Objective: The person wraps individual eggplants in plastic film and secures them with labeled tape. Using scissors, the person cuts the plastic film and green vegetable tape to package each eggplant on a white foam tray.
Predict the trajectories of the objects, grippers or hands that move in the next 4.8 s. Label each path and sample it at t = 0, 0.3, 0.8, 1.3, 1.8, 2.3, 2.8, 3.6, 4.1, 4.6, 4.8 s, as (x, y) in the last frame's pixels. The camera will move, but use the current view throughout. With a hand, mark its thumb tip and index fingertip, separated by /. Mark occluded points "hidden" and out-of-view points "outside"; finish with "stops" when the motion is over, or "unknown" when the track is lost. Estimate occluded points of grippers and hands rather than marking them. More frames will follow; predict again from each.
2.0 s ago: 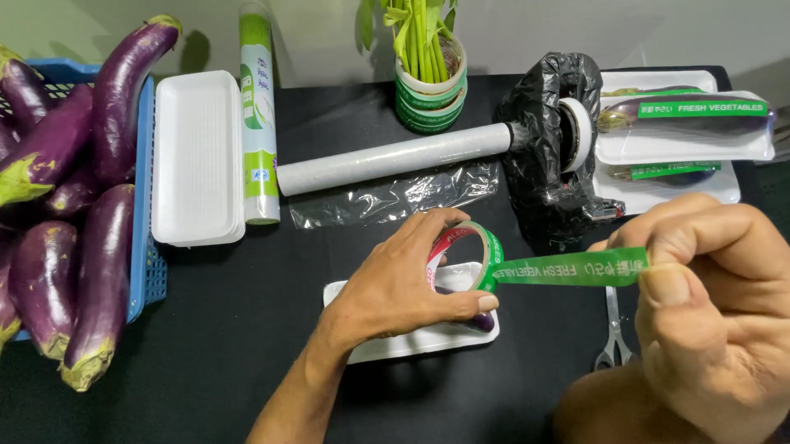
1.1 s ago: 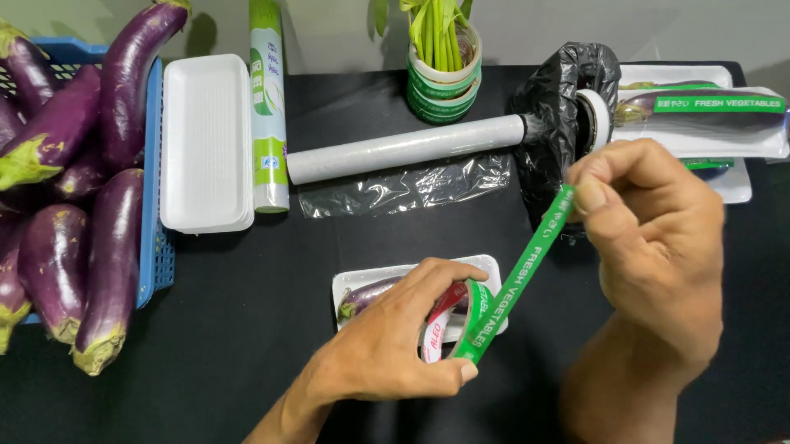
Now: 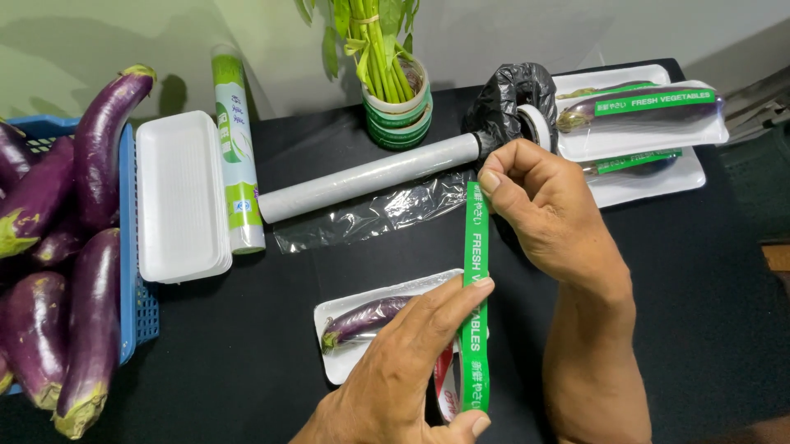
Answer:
green printed tape roll: (457, 377) (453, 383) (443, 369) (448, 373) (447, 387) (446, 394) (448, 385) (489, 349) (560, 307) stops
strip of green label tape: (476, 265) (474, 275) (457, 277) (466, 274) (488, 273) (494, 279) (492, 270) (466, 243) (411, 237) (411, 282) (420, 288)
black-handled scissors: (598, 321) (598, 321) (598, 321) (605, 324) (578, 389) (559, 378) (552, 357) (587, 329) stops
left hand: (483, 419)/(485, 288) (475, 428)/(482, 285) (468, 407)/(458, 256) (472, 402)/(463, 260) (463, 426)/(489, 268) (463, 428)/(492, 274) (466, 419)/(491, 266) (518, 400)/(466, 269) (389, 379)/(382, 230) (355, 433)/(367, 259) (394, 433)/(365, 276)
right hand: (481, 174)/(487, 188) (468, 183)/(476, 202) (619, 347)/(633, 340) (607, 364)/(622, 337) (580, 442)/(549, 371) (590, 421)/(553, 360) (589, 383)/(554, 340) (575, 397)/(575, 345) (559, 351)/(548, 322) (447, 307)/(446, 316) (462, 297)/(462, 307)

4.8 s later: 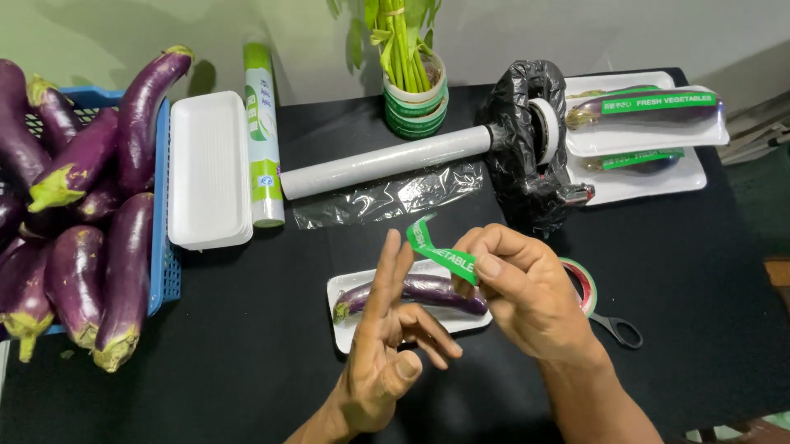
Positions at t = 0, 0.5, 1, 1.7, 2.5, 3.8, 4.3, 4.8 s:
strip of green label tape: (438, 250) (484, 289) (467, 316) (416, 293) stops
left hand: (416, 358)/(388, 237) (407, 292)/(468, 289) (422, 280)/(452, 294) (372, 292)/(370, 307) (375, 293)/(373, 306) (374, 294)/(370, 307) (373, 293)/(365, 312) (427, 357)/(424, 291)
right hand: (477, 258)/(475, 270) (532, 284)/(527, 299) (516, 314)/(518, 327) (464, 289)/(481, 304) (464, 294)/(479, 304) (465, 310)/(456, 296) (463, 315)/(452, 302) (465, 315)/(454, 302)

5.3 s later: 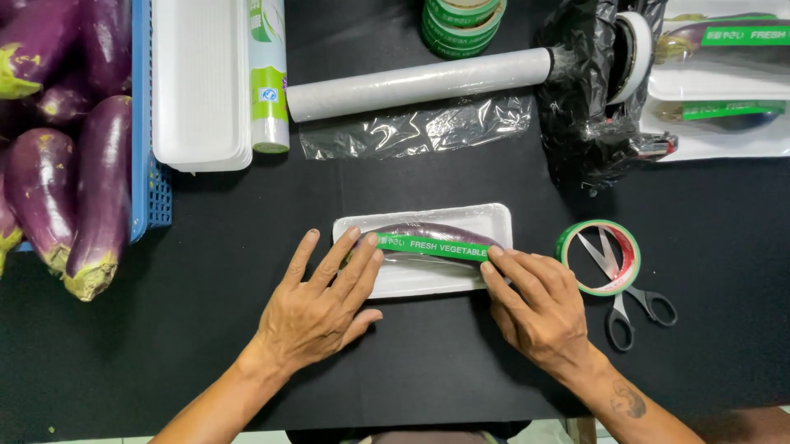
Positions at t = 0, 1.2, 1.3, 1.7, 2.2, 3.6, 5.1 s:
green printed tape roll: (597, 258) (597, 258) (597, 258) (597, 258) (606, 271) (624, 299) (624, 299)
strip of green label tape: (432, 247) (747, 228) (749, 208) (734, 189) (755, 194) stops
black-handled scissors: (620, 285) (620, 285) (620, 285) (620, 285) (618, 289) (639, 281) (639, 281)
wrapped eggplant on white foam tray: (423, 252) (723, 232) (732, 217) (712, 201) (728, 204) stops
left hand: (386, 310)/(382, 254) (413, 293)/(414, 252) (412, 291)/(416, 252) (409, 285)/(415, 256) (567, 339)/(607, 267) (328, 195)/(322, 166) (301, 159)/(301, 141)
right hand: (495, 286)/(485, 268) outside outside outside (601, 321)/(636, 298) (535, 236)/(542, 217) (519, 138)/(523, 144)

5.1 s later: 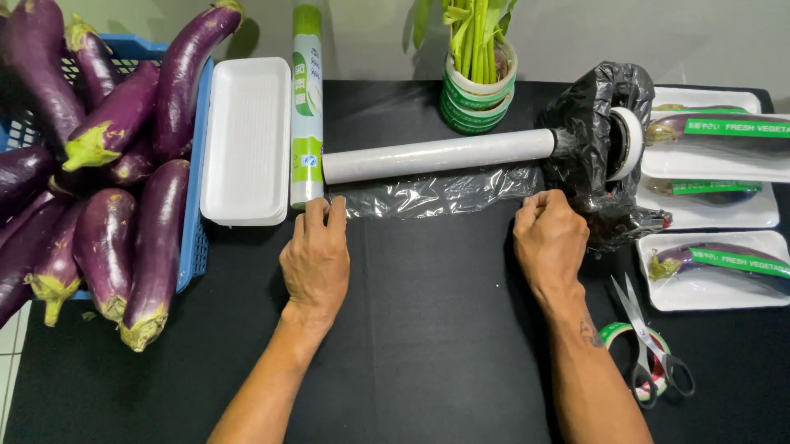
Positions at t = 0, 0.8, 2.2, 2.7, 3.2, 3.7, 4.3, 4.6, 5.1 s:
white roll of clear plastic film: (438, 157) (438, 157) (436, 158) (440, 163) (437, 240) (447, 313) (451, 316) (447, 304) (441, 321)
left hand: (333, 217)/(335, 202) (373, 227)/(370, 206) (345, 195)/(345, 211) (340, 181)/(342, 190) (305, 265)/(311, 264) (306, 320)/(318, 319) (275, 311)/(282, 317) (284, 308)/(296, 309) (290, 279)/(299, 278)
right hand: (531, 202)/(534, 208) (522, 218)/(526, 201) (441, 180)/(441, 193) (574, 154)/(560, 159) (622, 255)/(608, 237) (614, 309)/(599, 311) (696, 305)/(682, 316) (630, 293)/(635, 310) (599, 268)/(588, 287)

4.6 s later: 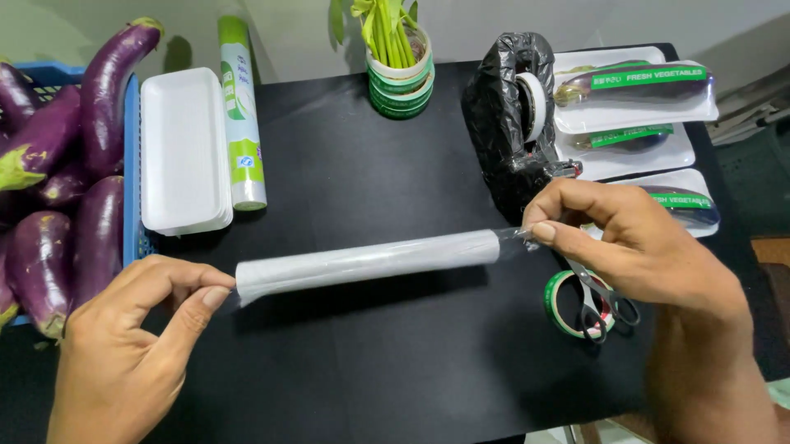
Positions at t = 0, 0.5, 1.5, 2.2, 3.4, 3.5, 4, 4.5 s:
white roll of clear plastic film: (368, 263) (371, 282) (353, 225) (352, 241) (367, 247) (368, 243) (388, 273) (388, 279)
left hand: (215, 288)/(228, 289) (223, 264)/(233, 263) (202, 221)/(204, 209) (216, 329)/(224, 307) (291, 351)/(302, 340) (275, 288)/(279, 288) (215, 212)/(226, 221) (284, 400)/(298, 398)
right hand: (534, 229)/(542, 245) (506, 212)/(502, 232) (480, 172)/(476, 190) (491, 262)/(487, 259) (504, 315)/(497, 312) (514, 270)/(510, 271) (583, 196)/(580, 188) (544, 356)/(533, 348)

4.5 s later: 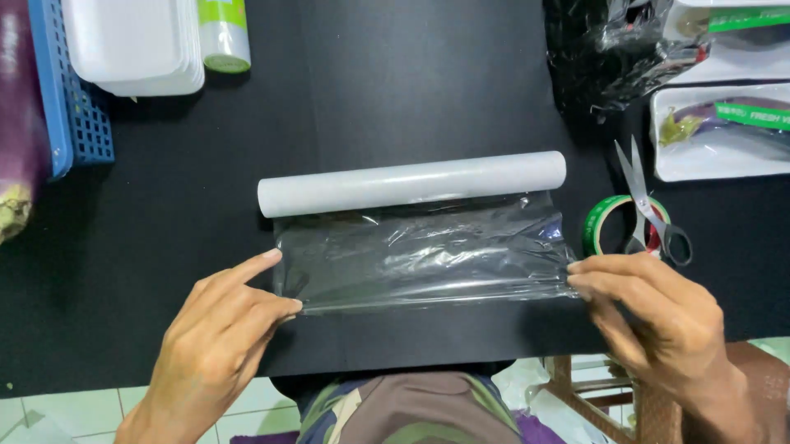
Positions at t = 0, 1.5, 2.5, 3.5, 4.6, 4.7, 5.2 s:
white roll of clear plastic film: (412, 184) (425, 305) (411, 185) (406, 54) outside outside outside
left hand: (275, 311)/(291, 311) (427, 406)/(442, 365) (432, 411)/(461, 361) (480, 356)/(519, 309) (488, 320)/(515, 311) (493, 321)/(509, 314) (488, 329)/(522, 311)
right hand: (590, 295)/(577, 284) (447, 375)/(443, 329) (367, 202)/(398, 130) outside outside outside (377, 39)/outside

